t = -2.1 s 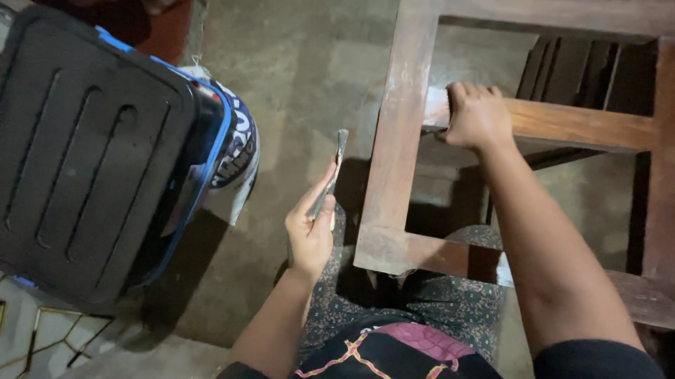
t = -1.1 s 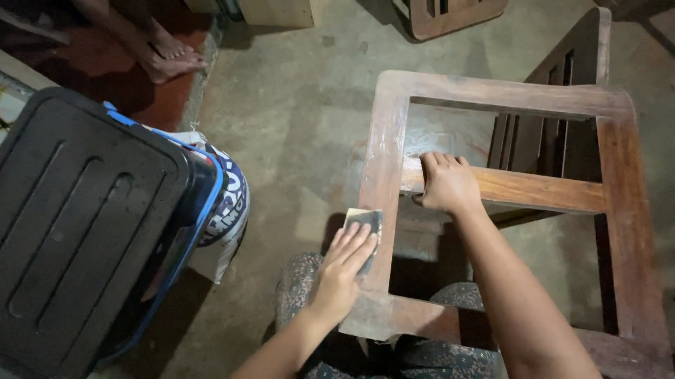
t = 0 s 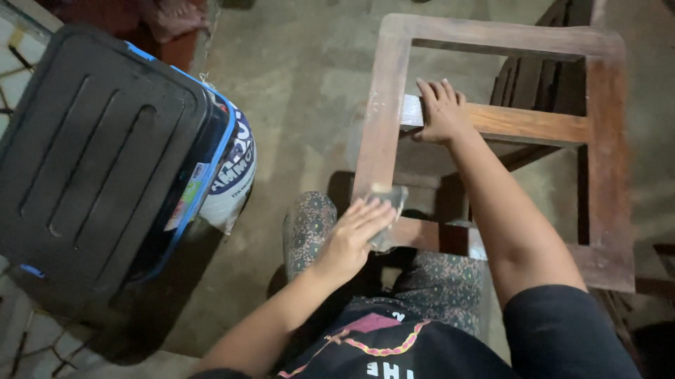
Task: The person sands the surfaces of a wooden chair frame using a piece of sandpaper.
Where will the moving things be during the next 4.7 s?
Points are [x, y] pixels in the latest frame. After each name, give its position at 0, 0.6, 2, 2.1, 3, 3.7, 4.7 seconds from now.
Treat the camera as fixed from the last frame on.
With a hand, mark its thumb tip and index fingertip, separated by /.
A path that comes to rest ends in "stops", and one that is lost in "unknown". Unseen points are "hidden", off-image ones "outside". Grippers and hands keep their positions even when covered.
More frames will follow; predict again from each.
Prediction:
folded dark sandpaper: [384, 213] [403, 199] [430, 180] [432, 180] [350, 147] [361, 131] [403, 142]
wooden chair frame: [494, 122] [492, 122] [448, 77] [449, 78] [448, 97] [446, 95] [445, 105]
left hand: [377, 227]/[398, 211] [408, 220]/[417, 204] [432, 202]/[441, 182] [433, 205]/[442, 182] [347, 162]/[349, 142] [359, 152]/[372, 130] [406, 155]/[413, 142]
right hand: [411, 140]/[418, 79] [500, 231]/[504, 228] [441, 177]/[452, 175] [441, 180]/[455, 176] [378, 149]/[380, 137] [456, 154]/[465, 163] [470, 162]/[477, 160]

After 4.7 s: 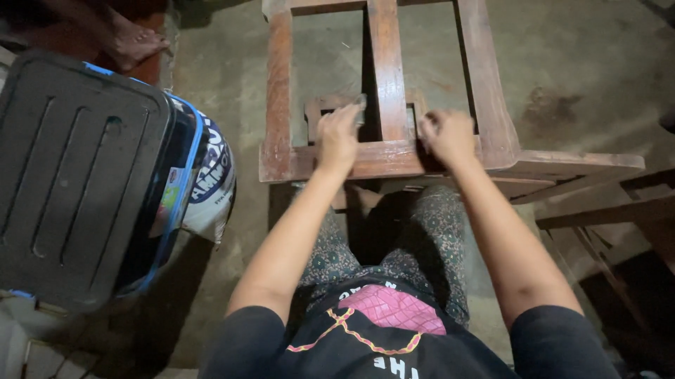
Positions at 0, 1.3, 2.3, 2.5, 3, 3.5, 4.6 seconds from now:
folded dark sandpaper: [353, 112] [388, 108] [378, 116] [379, 108] [383, 118] [374, 113] [362, 122]
left hand: [359, 123]/[363, 109] [395, 129]/[405, 105] [381, 133]/[394, 122] [389, 118]/[398, 104] [389, 136]/[395, 126] [359, 100]/[357, 87] [356, 125]/[340, 102]
right hand: [419, 121]/[426, 119] [475, 122]/[491, 67] [408, 119]/[414, 135] [411, 121]/[417, 136] [399, 140]/[391, 93] [375, 100]/[380, 99] [365, 124]/[373, 101]

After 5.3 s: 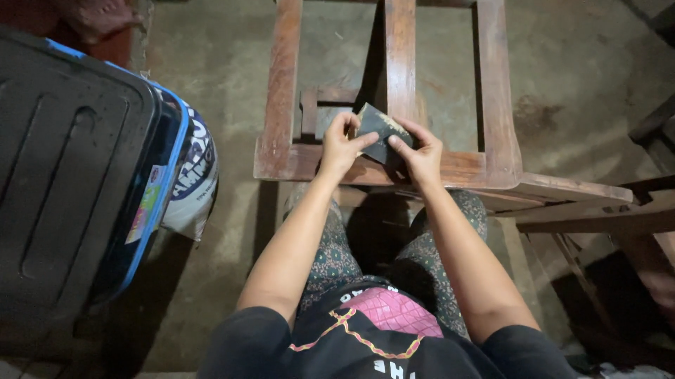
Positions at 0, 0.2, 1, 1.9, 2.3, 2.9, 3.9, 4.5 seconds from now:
folded dark sandpaper: [383, 135] [382, 137] [405, 96] [399, 86] [392, 140] [382, 46] [403, 19] [387, 78]
wooden chair frame: [401, 76] [401, 76] [398, 72] [393, 101] [382, 127] [380, 117] [380, 112] [386, 109]
left hand: [379, 132]/[357, 123] [381, 131]/[361, 120] [362, 139]/[346, 151] [383, 156]/[373, 169] [376, 200]/[365, 208] [373, 194]/[364, 204] [353, 225]/[360, 200] [412, 156]/[364, 129]
right hand: [385, 137]/[395, 117] [388, 136]/[398, 120] [388, 116]/[390, 93] [389, 106]/[387, 92] [377, 163]/[376, 139] [367, 60]/[365, 46] [401, 46]/[392, 7] [378, 100]/[371, 80]

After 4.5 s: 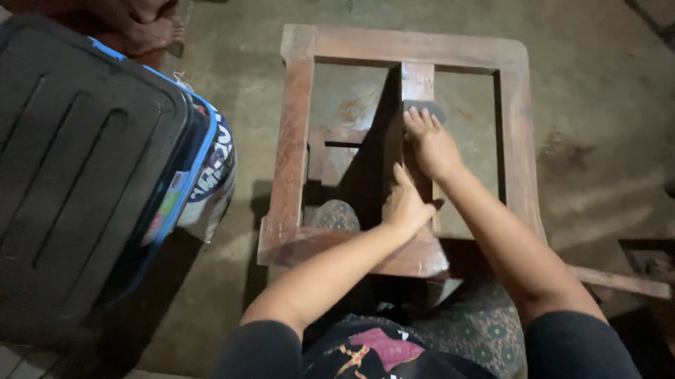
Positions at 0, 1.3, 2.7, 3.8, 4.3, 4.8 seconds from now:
folded dark sandpaper: [423, 114] [423, 144] [423, 140] [422, 70] [414, 72] [426, 144]
left hand: [442, 203]/[394, 165] [424, 203]/[389, 163] [427, 200]/[391, 160] [430, 196]/[391, 157] [428, 191]/[389, 155] [428, 199]/[392, 158]
right hand: [410, 134]/[406, 114] [422, 172]/[405, 150] [434, 172]/[406, 144] [429, 94]/[404, 70] [420, 99]/[391, 75] [433, 183]/[407, 152]

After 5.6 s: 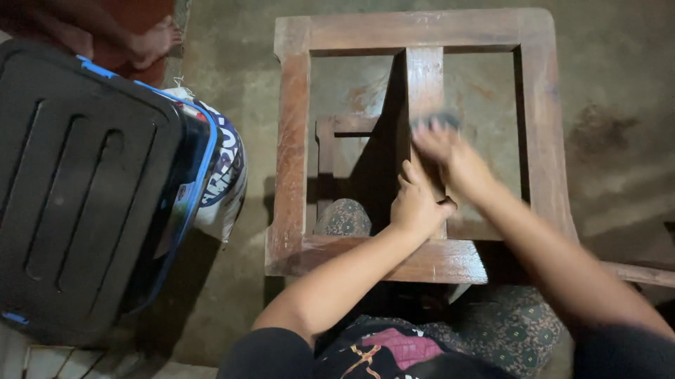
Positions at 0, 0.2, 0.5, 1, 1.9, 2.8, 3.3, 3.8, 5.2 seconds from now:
folded dark sandpaper: [435, 126] [427, 36] [430, 105] [427, 40] [431, 99] [426, 73] [462, 161] [427, 150] [426, 175]
wooden chair frame: [426, 137] [422, 137] [426, 139] [425, 141] [426, 138] [426, 139] [434, 159] [425, 139] [425, 138]
left hand: [447, 204]/[406, 163] [446, 201]/[404, 162] [452, 202]/[406, 159] [451, 206]/[403, 160] [448, 202]/[403, 159] [450, 200]/[403, 158] [486, 167]/[464, 134] [420, 176]/[448, 154] [431, 203]/[444, 185]
right hand: [445, 160]/[415, 138] [429, 63]/[401, 37] [444, 137]/[406, 112] [419, 63]/[401, 43] [426, 133]/[412, 105] [435, 95]/[419, 74] [479, 152]/[484, 139] [506, 165]/[523, 121] [525, 171]/[527, 122]

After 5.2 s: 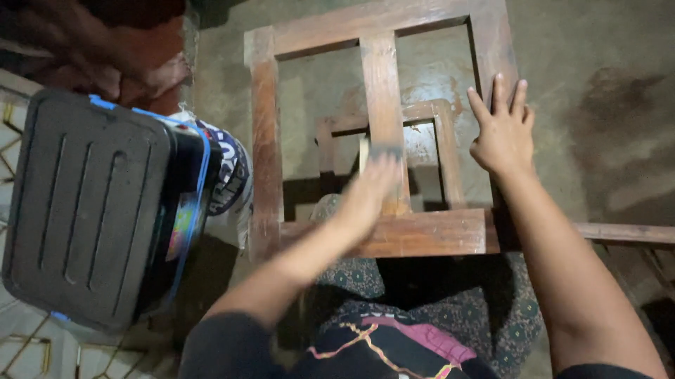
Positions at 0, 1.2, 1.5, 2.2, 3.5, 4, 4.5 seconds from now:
folded dark sandpaper: [381, 158] [350, 142] [361, 173] [382, 200] [336, 188] [354, 191] [366, 166]
left hand: [388, 183]/[400, 165] [340, 126]/[347, 129] [356, 156]/[361, 156] [375, 204]/[369, 190] [328, 186]/[331, 191] [347, 190]/[345, 186] [364, 174]/[356, 174]
right hand: [481, 142]/[473, 92] [444, 134]/[452, 107] [384, 174]/[387, 169] [382, 180]/[392, 169] [359, 215]/[378, 190] [369, 203]/[376, 192] [365, 192]/[382, 168]

